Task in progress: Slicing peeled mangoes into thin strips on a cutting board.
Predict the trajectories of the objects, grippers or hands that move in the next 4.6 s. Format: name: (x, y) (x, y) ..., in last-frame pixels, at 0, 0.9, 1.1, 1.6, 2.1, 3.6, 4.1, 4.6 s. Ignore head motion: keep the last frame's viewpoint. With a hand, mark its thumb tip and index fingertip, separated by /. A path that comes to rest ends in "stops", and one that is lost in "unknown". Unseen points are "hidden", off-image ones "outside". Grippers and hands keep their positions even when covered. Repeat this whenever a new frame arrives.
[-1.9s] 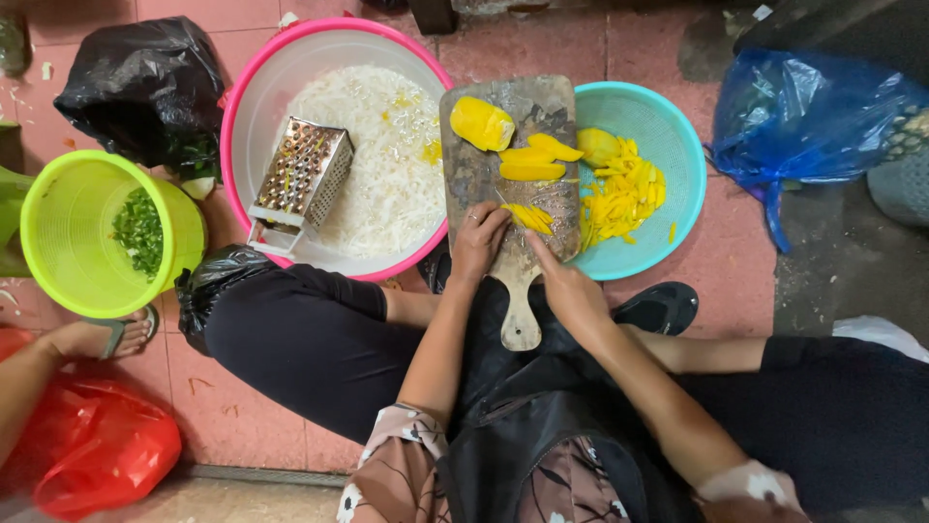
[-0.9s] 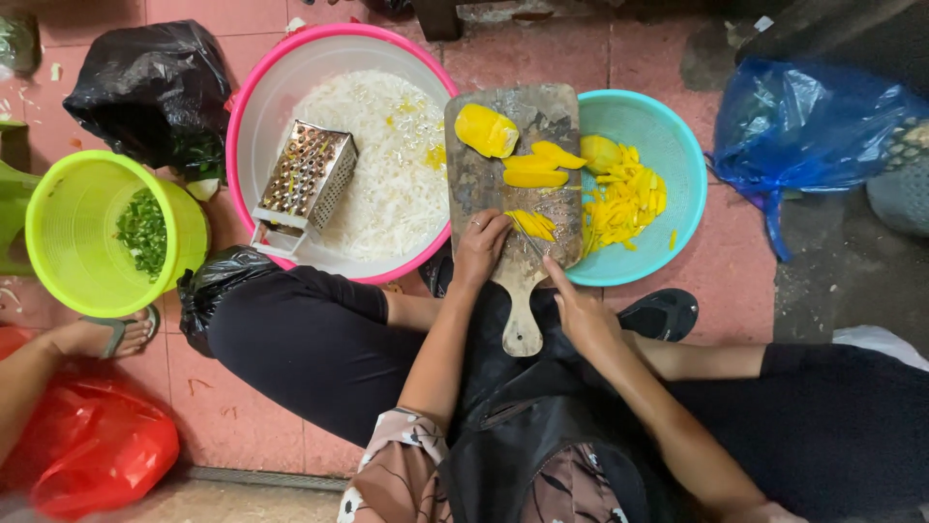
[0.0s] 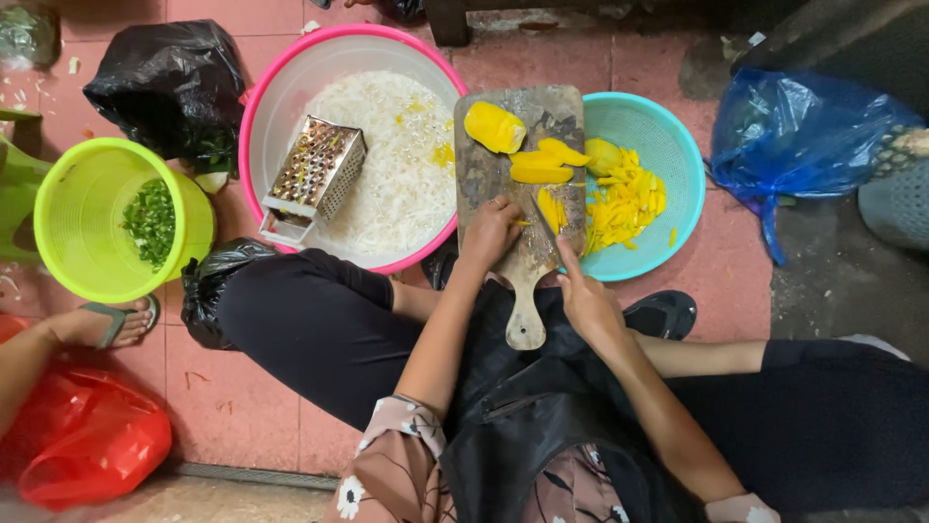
red-handled kitchen knife: (550, 234) (552, 235) (548, 236) (554, 236) (548, 233) (540, 241) (599, 244) (565, 242)
small yellow mango slice: (520, 222) (530, 225) (530, 219) (536, 216) (537, 219) (539, 219) hidden hidden
thick yellow mango slice: (540, 174) (540, 174) (540, 174) (540, 174) (540, 174) (541, 172) (563, 186) (517, 179)
left hand: (518, 229)/(517, 222) (522, 232)/(519, 219) (519, 230)/(515, 220) (530, 221)/(525, 210) (528, 222)/(526, 215) (509, 176)/(502, 162) (552, 200)/(547, 183) (505, 186)/(494, 171)
right hand: (561, 278)/(561, 239) (567, 284)/(561, 246) (564, 283)/(556, 245) (565, 282)/(564, 242) (558, 275)/(552, 235) (548, 285)/(546, 246) (596, 283)/(607, 239) (562, 273)/(567, 229)

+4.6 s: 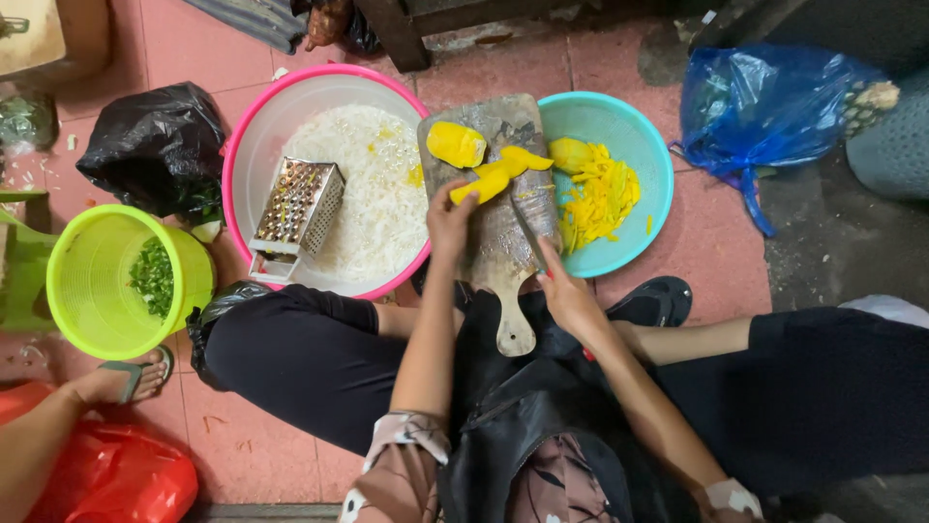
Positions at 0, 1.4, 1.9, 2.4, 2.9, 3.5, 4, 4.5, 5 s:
red-handled kitchen knife: (533, 241) (509, 230) (523, 233) (504, 214) (498, 210) (512, 233) (514, 243) (524, 249) (540, 247)
thick yellow mango slice: (480, 187) (481, 198) (487, 198) (485, 195) (484, 197) (490, 206) (484, 205) (493, 229) (509, 228)
left hand: (475, 197)/(463, 184) (485, 213)/(471, 202) (477, 197)/(464, 186) (480, 202)/(471, 193) (478, 205)/(471, 195) (479, 209)/(471, 201) (473, 212)/(463, 204) (473, 210)/(460, 201) (523, 249)/(513, 228)
right hand: (534, 271)/(534, 229) (536, 272)/(512, 228) (537, 273)/(529, 233) (525, 262)/(512, 219) (522, 257)/(504, 212) (537, 276)/(521, 236) (532, 283)/(519, 245) (545, 292)/(533, 254) (558, 295)/(550, 258)

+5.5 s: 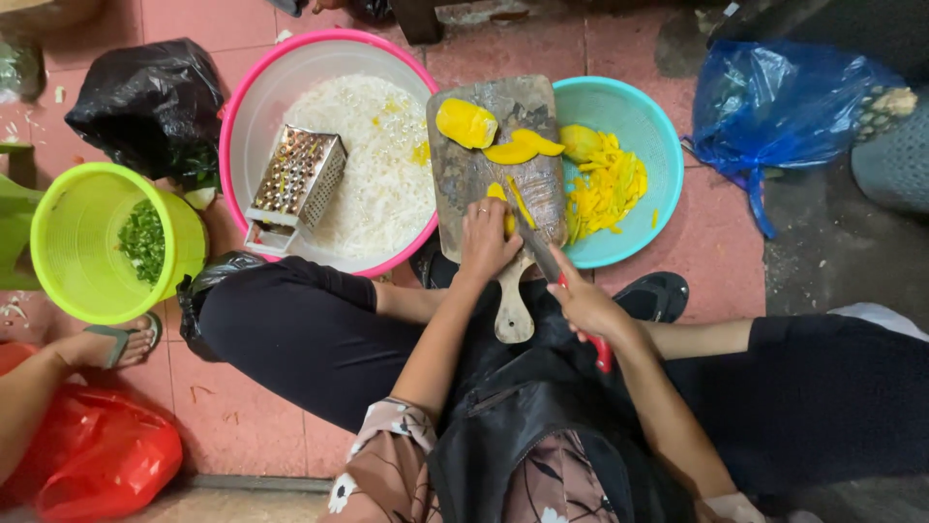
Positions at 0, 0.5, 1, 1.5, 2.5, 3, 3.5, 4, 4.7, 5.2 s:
red-handled kitchen knife: (543, 254) (573, 252) (561, 233) (529, 214) (528, 219) (526, 212) (531, 216) (530, 213) (535, 225) (529, 225)
thick yellow mango slice: (499, 202) (509, 185) (468, 180) stops
left hand: (514, 237)/(507, 214) (506, 203)/(501, 175) (528, 228)/(516, 209) (520, 215)/(513, 202) (517, 218)/(515, 212) (521, 227)/(520, 223) (518, 221)/(514, 210) (515, 221)/(513, 218) stops
right hand: (555, 291)/(554, 253) (583, 297)/(583, 255) (569, 277)/(565, 233) (556, 258)/(536, 213) (541, 255)/(535, 214) (544, 254)/(537, 212) (544, 254)/(542, 212) (545, 251)/(538, 210) (550, 272)/(543, 233) (545, 265)/(540, 227)

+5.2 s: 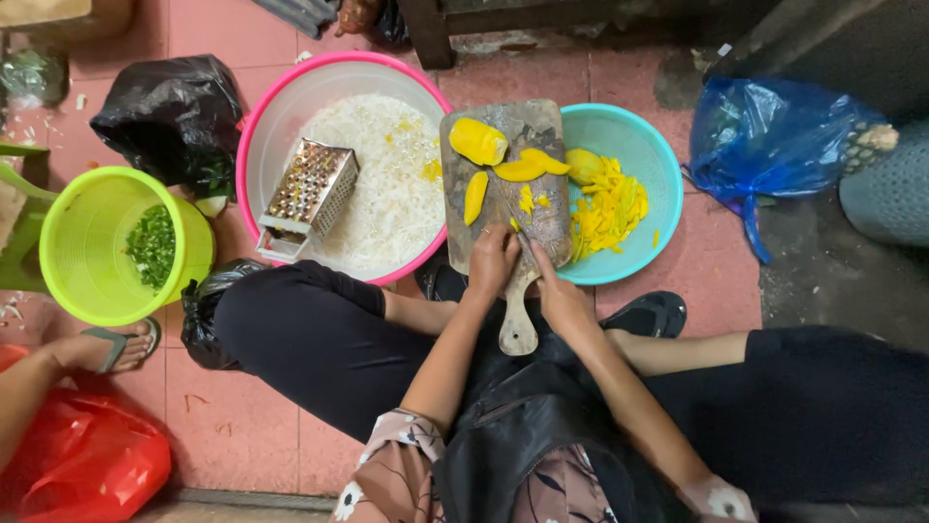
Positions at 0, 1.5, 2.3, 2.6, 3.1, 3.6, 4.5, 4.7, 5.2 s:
red-handled kitchen knife: (530, 241) (559, 234) (646, 228) (584, 237) (539, 242) (536, 245) (560, 232) (538, 232) (529, 243)
thick yellow mango slice: (475, 198) (470, 200) (512, 222) (520, 230) (520, 225) (521, 231) (507, 213) stops
narrow yellow mango strip: (514, 224) (551, 202) hidden hidden hidden hidden hidden hidden hidden
left hand: (513, 239)/(513, 234) (457, 220)/(454, 207) (520, 229)/(512, 216) (513, 243)/(518, 233) (525, 235)/(524, 227) (525, 238)/(524, 231) (491, 221)/(493, 207) (518, 225)/(513, 208) (512, 228)/(500, 205)
right hand: (544, 280)/(540, 243) (561, 273)/(562, 234) (636, 266)/(665, 224) (581, 282)/(590, 235) (552, 284)/(547, 245) (548, 283)/(568, 270) (563, 265)/(573, 255) (548, 267)/(556, 260) (541, 274)/(557, 265)

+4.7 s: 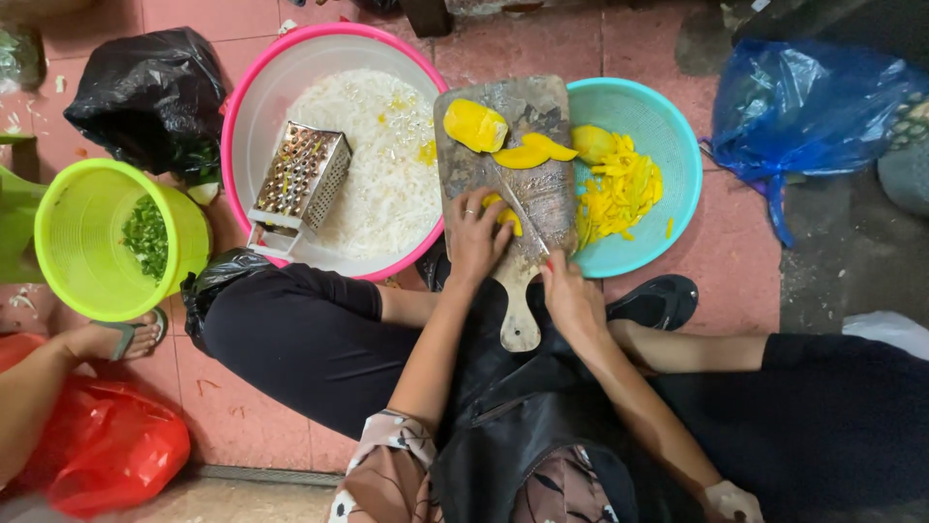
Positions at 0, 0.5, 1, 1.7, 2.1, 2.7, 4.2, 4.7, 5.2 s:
red-handled kitchen knife: (533, 231) (524, 240) (527, 240) (523, 238) (515, 230) (528, 251) (521, 231) stops
left hand: (512, 223)/(506, 206) (506, 225)/(493, 200) (506, 222)/(497, 212) (494, 208)/(483, 200) (492, 209)/(485, 201) (498, 230)/(488, 220) (499, 212)/(492, 200) (497, 211)/(494, 205) (519, 232)/(509, 225)

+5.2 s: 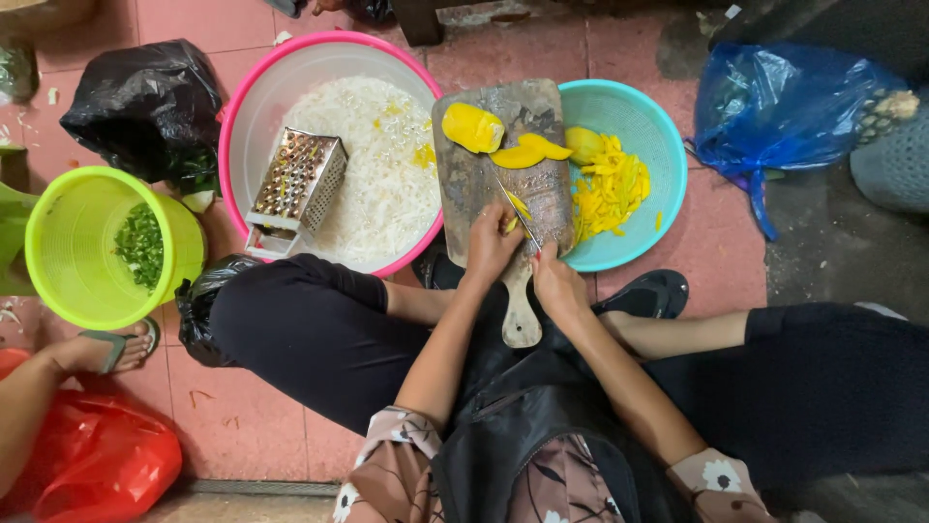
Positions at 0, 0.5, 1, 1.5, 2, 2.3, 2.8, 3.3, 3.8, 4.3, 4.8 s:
red-handled kitchen knife: (525, 228) (553, 229) (536, 236) (539, 240) (520, 217) (513, 221) (517, 226) (510, 223) (508, 217) (518, 218) (524, 231)
thick yellow mango slice: (512, 222) (513, 226) (506, 203) (506, 202) (499, 201) (503, 204) (502, 206) (501, 204) (500, 211) stops
left hand: (521, 230)/(511, 224) (505, 228)/(496, 221) (498, 202)/(490, 198) (495, 201)/(489, 194) (490, 199)/(482, 190) (492, 203)/(484, 195) (491, 203)/(484, 199) (488, 200)/(482, 196) (488, 203)/(485, 199) (500, 215)/(498, 206) (500, 215)/(499, 209)
right hand: (533, 258)/(548, 259) (562, 270)/(574, 269) (548, 265)/(564, 258) (556, 275)/(566, 269) (542, 266)/(530, 223) (542, 269)/(520, 227) (540, 273)/(527, 231) (537, 273)/(519, 230) (532, 269)/(518, 225) (535, 264)/(528, 221) (546, 281)/(536, 239)

